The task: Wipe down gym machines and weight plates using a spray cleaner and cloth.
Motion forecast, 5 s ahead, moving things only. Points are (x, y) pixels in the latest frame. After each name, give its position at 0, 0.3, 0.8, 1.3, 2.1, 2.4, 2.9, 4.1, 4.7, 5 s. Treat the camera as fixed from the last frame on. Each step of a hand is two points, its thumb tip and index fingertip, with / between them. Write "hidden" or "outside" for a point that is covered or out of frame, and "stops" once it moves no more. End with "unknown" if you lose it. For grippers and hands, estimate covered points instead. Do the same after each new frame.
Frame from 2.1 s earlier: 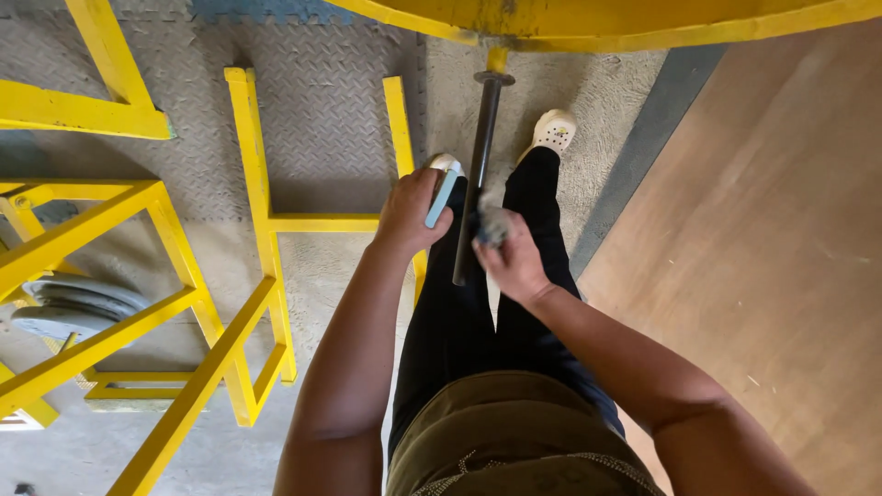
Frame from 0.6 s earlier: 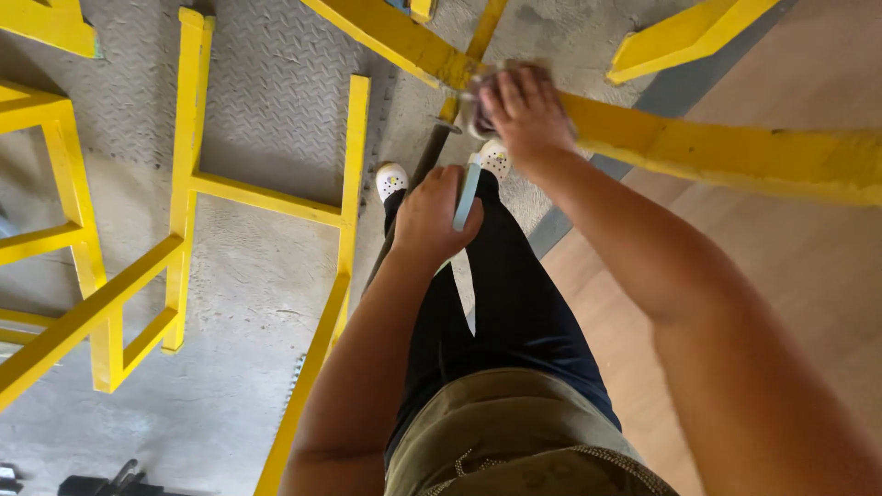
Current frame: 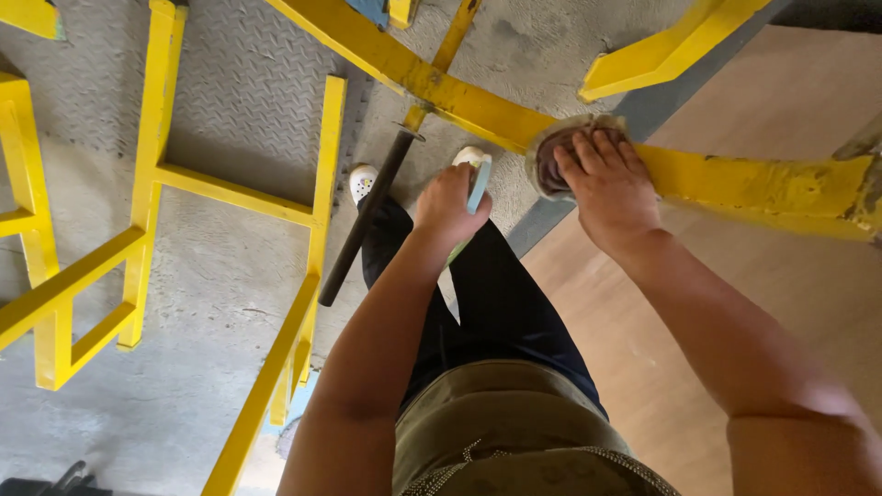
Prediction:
green spray bottle with light blue trigger head: (470, 207) (497, 207) (451, 226) (441, 197) (394, 184) (410, 184) (413, 188) (525, 259) (581, 269) (572, 265)
grey-purple cleaning cloth: (568, 154) (563, 154) (443, 100) (502, 137) (500, 134) (441, 97) (553, 158) (608, 174) (721, 205) (650, 182)
left hand: (485, 197)/(473, 182) (518, 187)/(501, 179) (466, 202)/(449, 186) (457, 164)/(444, 147) (412, 151)/(394, 143) (425, 160)/(417, 146) (427, 174)/(418, 164) (561, 250)/(552, 225) (624, 262)/(621, 236) (615, 259)/(616, 229)
right hand: (582, 187)/(560, 148) (572, 186)/(554, 146) (459, 133)/(429, 93) (512, 160)/(496, 120) (513, 155)/(495, 121) (439, 121)/(430, 80) (557, 179)/(545, 143) (595, 195)/(591, 155) (672, 217)/(683, 178) (618, 199)/(630, 164)

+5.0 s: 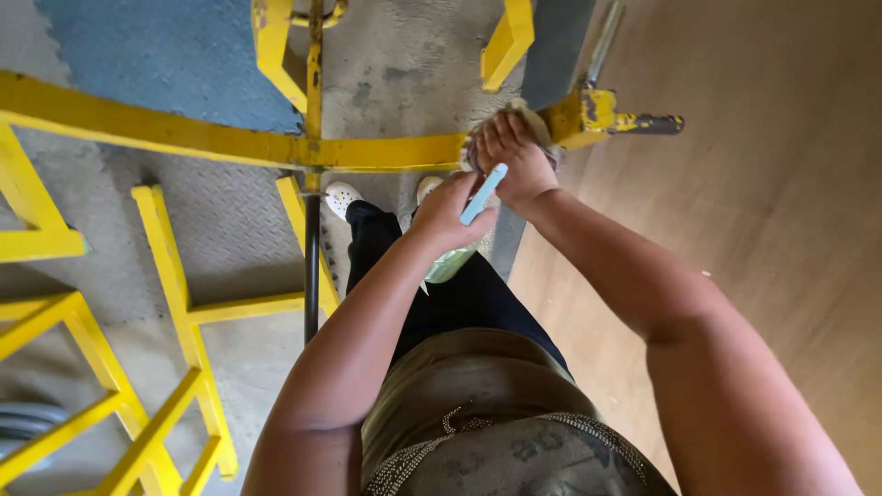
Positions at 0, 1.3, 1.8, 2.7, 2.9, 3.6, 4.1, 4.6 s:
green spray bottle with light blue trigger head: (463, 234) (507, 215) (503, 200) (520, 162) (545, 166) (590, 176) (592, 176) (599, 171)
grey-purple cleaning cloth: (507, 138) (592, 215) (588, 106) (609, 140) (669, 149) (620, 128) (618, 132) (671, 41)
left hand: (493, 213)/(483, 189) (543, 196)/(544, 171) (541, 189)/(542, 164) (557, 153)/(576, 117) (575, 163)/(590, 123) (606, 171)/(601, 128) (610, 164)/(596, 117) (611, 166)/(601, 115)
right hand: (489, 163)/(484, 132) (595, 217)/(597, 188) (588, 75)/(604, 52) (599, 164)/(616, 124) (668, 157)/(701, 124) (619, 150)/(619, 113) (607, 155)/(614, 106) (677, 75)/(674, 28)

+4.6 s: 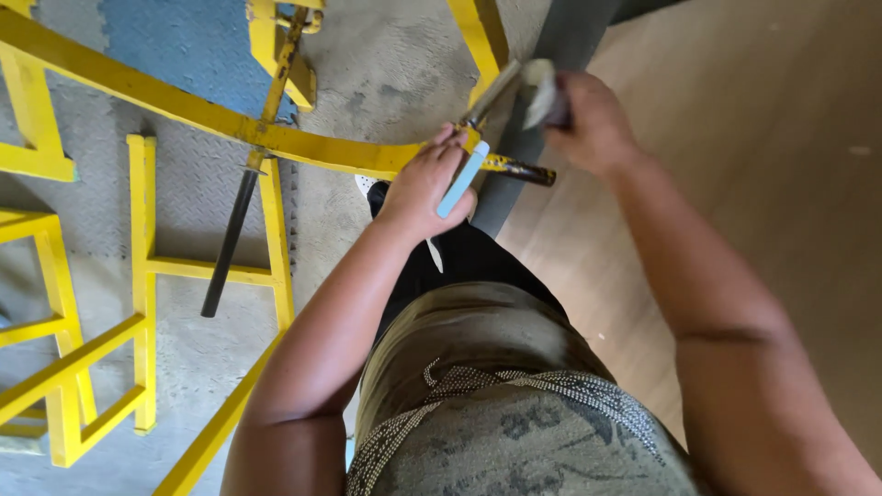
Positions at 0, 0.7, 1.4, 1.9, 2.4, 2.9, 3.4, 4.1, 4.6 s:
green spray bottle with light blue trigger head: (455, 193) (456, 194) (356, 219) (364, 211) (335, 206) (311, 194) (307, 205) (335, 238) (218, 204)
grey-purple cleaning cloth: (544, 99) (494, 87) (378, 98) (440, 154) (385, 155) (330, 150) (336, 155) (355, 160) (219, 122)
left hand: (465, 191)/(463, 145) (463, 198)/(461, 152) (364, 209)/(353, 185) (373, 213)/(365, 190) (342, 206)/(331, 185) (317, 193)/(306, 174) (314, 205)/(301, 185) (346, 227)/(323, 197) (217, 181)/(203, 169)
right hand: (546, 129)/(549, 89) (479, 143)/(457, 124) (401, 119)/(376, 69) (426, 191)/(421, 169) (381, 173)/(369, 155) (331, 169)/(313, 144) (346, 174)/(318, 164) (384, 154)/(346, 139) (240, 157)/(218, 138)

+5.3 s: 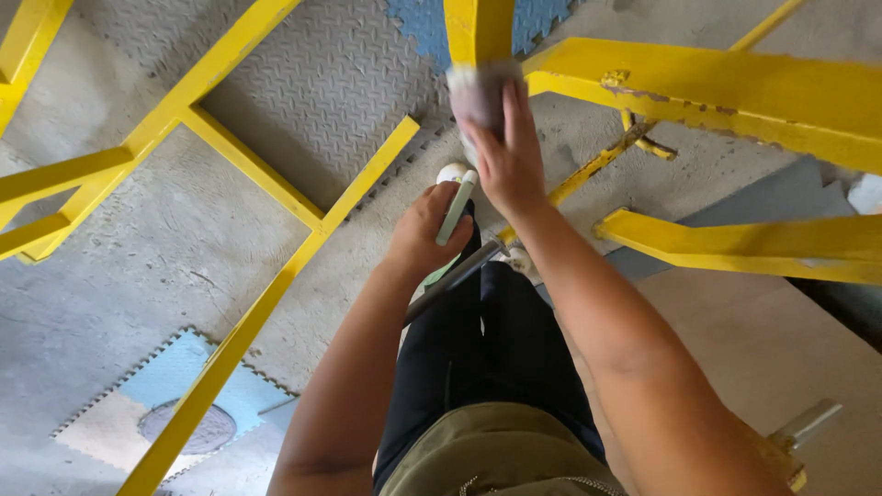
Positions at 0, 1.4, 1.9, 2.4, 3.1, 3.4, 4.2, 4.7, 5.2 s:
green spray bottle with light blue trigger head: (449, 231) (443, 176) (408, 162) (413, 167) (422, 38) outside outside (443, 59) (483, 159)
grey-purple cleaning cloth: (482, 99) (470, 73) outside outside outside outside outside outside outside
left hand: (467, 224)/(460, 188) (460, 165)/(452, 132) (422, 143)/(410, 107) (428, 152)/(419, 118) (443, 24)/outside outside outside (460, 63)/(447, 14) (496, 166)/(495, 131)
right hand: (479, 137)/(463, 121) (465, 100)/(490, 49) (424, 1)/outside unknown

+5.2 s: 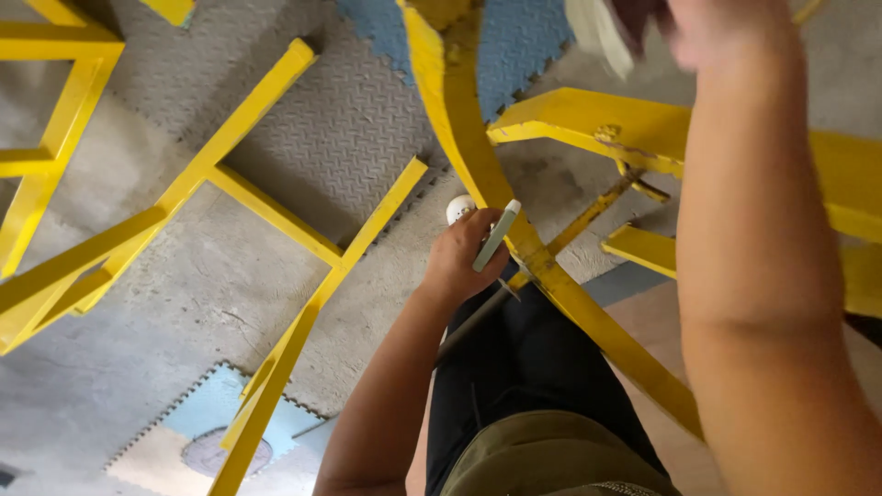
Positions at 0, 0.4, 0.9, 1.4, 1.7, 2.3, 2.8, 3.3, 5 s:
green spray bottle with light blue trigger head: (492, 241) (522, 281) (537, 279) (532, 269) (506, 287) (511, 356) outside outside outside
grey-purple cleaning cloth: (616, 28) (568, 230) (602, 191) (571, 218) (546, 238) (583, 323) outside outside outside
left hand: (503, 247)/(501, 216) (544, 290)/(542, 267) (565, 290)/(572, 260) (556, 279)/(559, 254) (521, 284)/(523, 257) (539, 341)/(532, 317) outside/(708, 469) outside outside
right hand: (617, 27)/outside (554, 251)/(566, 227) (588, 204)/(610, 183) (571, 217)/(584, 205) (544, 251)/(545, 237) (578, 346)/(569, 330) outside outside outside

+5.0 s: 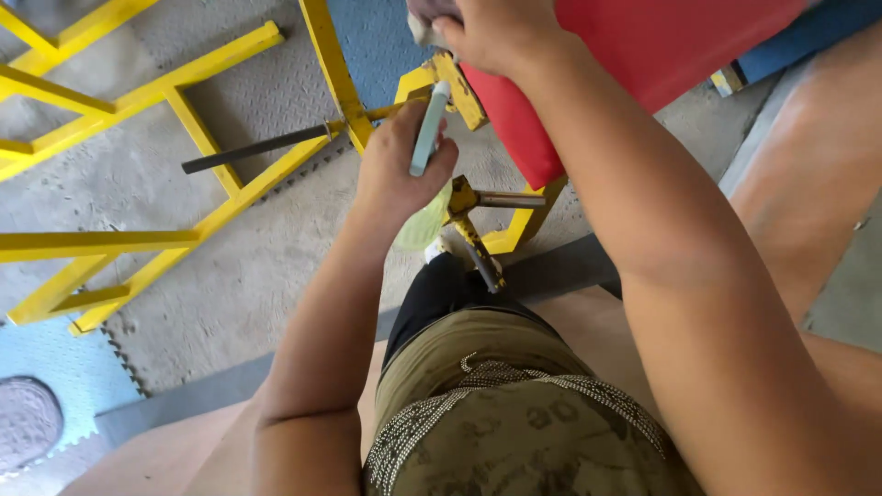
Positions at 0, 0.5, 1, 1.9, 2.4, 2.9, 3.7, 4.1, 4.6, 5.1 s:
green spray bottle with light blue trigger head: (425, 179) (393, 147) (402, 131) (527, 231) (554, 254) (575, 248) (617, 216) (668, 180) (708, 177) (750, 118)
grey-purple cleaning cloth: (430, 21) (441, 41) (409, 17) (635, 99) (580, 133) (696, 58) (690, 40) (668, 72) outside outside
left hand: (448, 146)/(438, 132) (409, 113)/(404, 91) (413, 98)/(403, 80) (550, 178)/(527, 161) (572, 205)/(547, 182) (607, 203)/(587, 183) (648, 181)/(637, 155) (699, 142)/(681, 122) (722, 131)/(701, 112) (768, 73)/(748, 59)
right hand: (437, 38)/(440, 7) (443, 88)/(451, 70) (393, 12)/(401, 21) (642, 153)/(637, 149) (556, 200)/(548, 179) (663, 82)/(673, 43) (663, 68)/(699, 24) (660, 116)/(649, 107) (800, 25)/outside outside

